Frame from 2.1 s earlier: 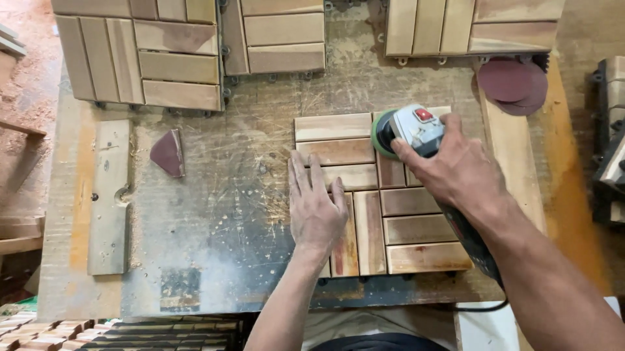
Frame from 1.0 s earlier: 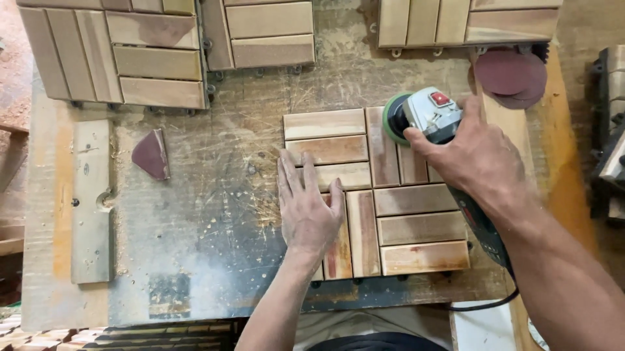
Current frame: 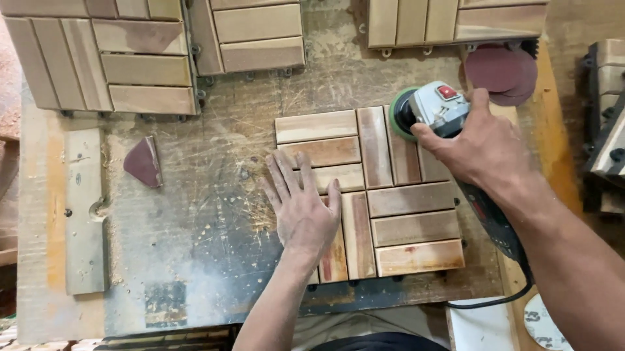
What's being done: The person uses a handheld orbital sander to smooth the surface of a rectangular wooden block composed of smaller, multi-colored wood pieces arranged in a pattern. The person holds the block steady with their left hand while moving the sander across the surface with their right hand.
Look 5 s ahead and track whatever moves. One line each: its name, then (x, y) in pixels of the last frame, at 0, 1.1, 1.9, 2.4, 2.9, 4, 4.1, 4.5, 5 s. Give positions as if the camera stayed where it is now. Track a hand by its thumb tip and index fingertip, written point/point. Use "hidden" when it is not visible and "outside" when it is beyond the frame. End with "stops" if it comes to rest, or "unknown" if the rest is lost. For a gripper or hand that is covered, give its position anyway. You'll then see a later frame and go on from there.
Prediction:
corded sander with green pad: (449, 120) (450, 111) (450, 136) (451, 132) (447, 107) (447, 121) (450, 128) (456, 137) (465, 156)
left hand: (335, 183)/(299, 149) (369, 151)/(336, 110) (369, 150)/(335, 110) (370, 151)/(335, 111) (369, 151)/(334, 111) (364, 146)/(334, 113) (358, 145)/(336, 114) stops
right hand: (417, 127)/(472, 103) (419, 121)/(472, 93) (421, 148)/(466, 112) (420, 142)/(467, 115) (416, 115)/(467, 91) (417, 129)/(471, 102) (420, 139)/(472, 101) (426, 143)/(478, 118) (433, 168)/(481, 133)

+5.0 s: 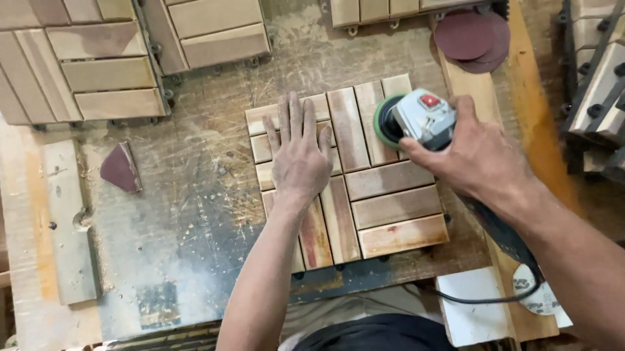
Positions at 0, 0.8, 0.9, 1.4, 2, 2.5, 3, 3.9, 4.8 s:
corded sander with green pad: (435, 129) (430, 73) (427, 67) (433, 85) (422, 69) (376, 82) (385, 126) (448, 158) (377, 73)
left hand: (328, 130)/(307, 100) (328, 130)/(307, 100) (328, 128)/(307, 99) (327, 128)/(308, 100) (328, 127)/(307, 100) (327, 130)/(308, 100) (315, 127)/(294, 95) (340, 132)/(307, 102) (326, 126)/(300, 99)
right hand: (402, 144)/(450, 104) (395, 76)/(453, 56) (388, 69)/(451, 52) (401, 87)/(457, 77) (389, 72)/(449, 59) (342, 84)/(402, 63) (353, 129)/(410, 99) (415, 156)/(486, 132) (343, 74)/(412, 42)

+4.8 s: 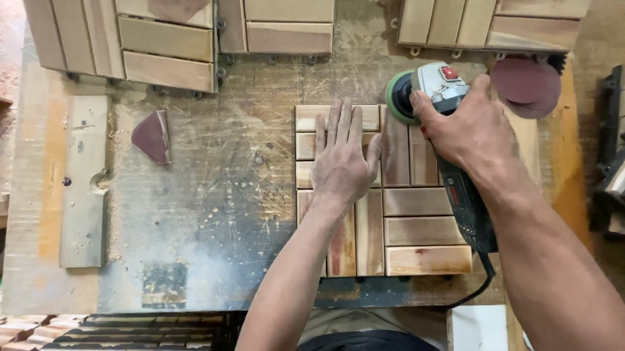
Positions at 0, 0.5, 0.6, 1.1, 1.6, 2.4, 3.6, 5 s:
corded sander with green pad: (447, 98) (436, 164) (437, 181) (449, 224) (442, 213) (509, 231) (487, 259) (439, 304)
left hand: (379, 138)/(357, 106) (373, 135)/(359, 105) (373, 134)/(359, 105) (374, 136)/(362, 108) (375, 137)/(361, 109) (375, 137)/(362, 111) (377, 139)/(365, 114) (374, 136)/(367, 117)
right hand: (417, 92)/(487, 75) (406, 163)/(471, 140) (409, 183)/(467, 158) (419, 228)/(472, 210) (413, 215)/(464, 195) (477, 224)/(535, 225) (454, 255)/(508, 251) (408, 320)/(460, 285)

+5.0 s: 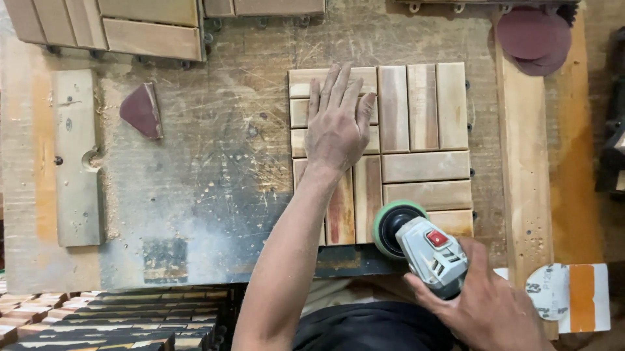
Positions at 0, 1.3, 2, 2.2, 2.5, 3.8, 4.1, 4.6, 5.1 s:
corded sander with green pad: (440, 268) (491, 264) (444, 257) (493, 222) (501, 198) (478, 122) (495, 185) (447, 199) (518, 187)
left hand: (371, 99)/(363, 80) (375, 102)/(365, 83) (376, 102)/(367, 83) (376, 102)/(365, 82) (376, 101)/(366, 82) (309, 121)/(300, 94) (309, 121)/(299, 93) (311, 120)/(300, 93) (344, 93)/(320, 52)
right hand: (410, 284)/(462, 249) (440, 272)/(500, 244) (413, 271)/(469, 238) (455, 225)/(520, 214) (464, 198)/(526, 193) (442, 124)/(506, 116) (458, 182)/(521, 175) (418, 205)/(472, 182) (484, 186)/(542, 166)

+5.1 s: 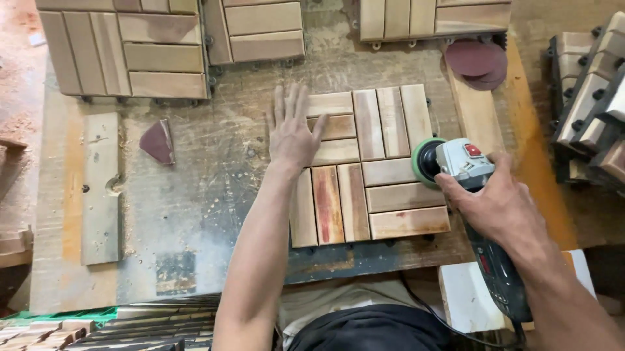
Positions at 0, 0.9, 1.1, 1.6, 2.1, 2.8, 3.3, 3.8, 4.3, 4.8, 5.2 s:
corded sander with green pad: (472, 174) (447, 146) (414, 155) (408, 133) (386, 183) (409, 152) (418, 137) (395, 173) (406, 152) (421, 116) (393, 179)
wooden deck tile with red-streaked slat: (360, 162) (345, 185) (348, 183) (346, 175) stops
left hand: (326, 114)/(303, 85) (308, 160)/(272, 154) (310, 142)/(284, 134) (313, 129)/(292, 114) (311, 128)/(292, 114) (311, 128)/(291, 115) (310, 127)/(291, 113) (316, 129)/(292, 113) (339, 129)/(328, 98) stops
right hand: (441, 174)/(491, 156) (430, 145)/(440, 123) (391, 168)/(399, 116) (386, 143)/(400, 103) (367, 200)/(372, 149) (384, 163)/(398, 117) (394, 148)/(410, 105) (372, 191)/(380, 139) (382, 165)/(396, 118) (395, 119)/(416, 82) (370, 196)/(378, 143)

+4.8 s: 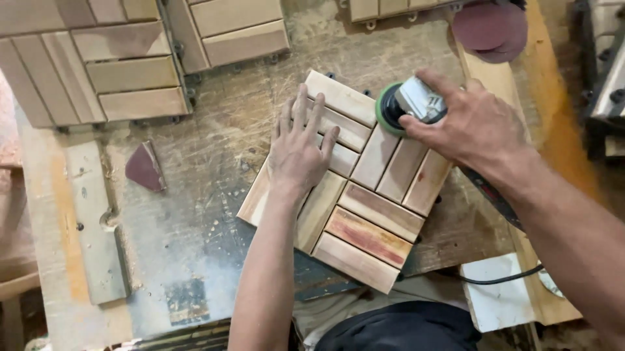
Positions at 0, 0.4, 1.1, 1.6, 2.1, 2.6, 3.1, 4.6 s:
corded sander with green pad: (429, 109) (402, 185) (415, 197) (434, 186) (468, 132) (472, 151) (439, 191) (431, 117)
left hand: (336, 130)/(322, 96) (336, 130)/(320, 94) (336, 128)/(319, 93) (335, 129)/(318, 94) (343, 137)/(322, 97) (391, 132)/(367, 84) (372, 143)/(366, 91) (331, 118)/(354, 74)
right hand: (399, 118)/(420, 68) (377, 208)/(381, 146) (393, 219)/(393, 156) (409, 207)/(415, 142) (438, 143)/(459, 89) (444, 164)/(463, 109) (420, 214)/(422, 150) (398, 127)/(419, 76)

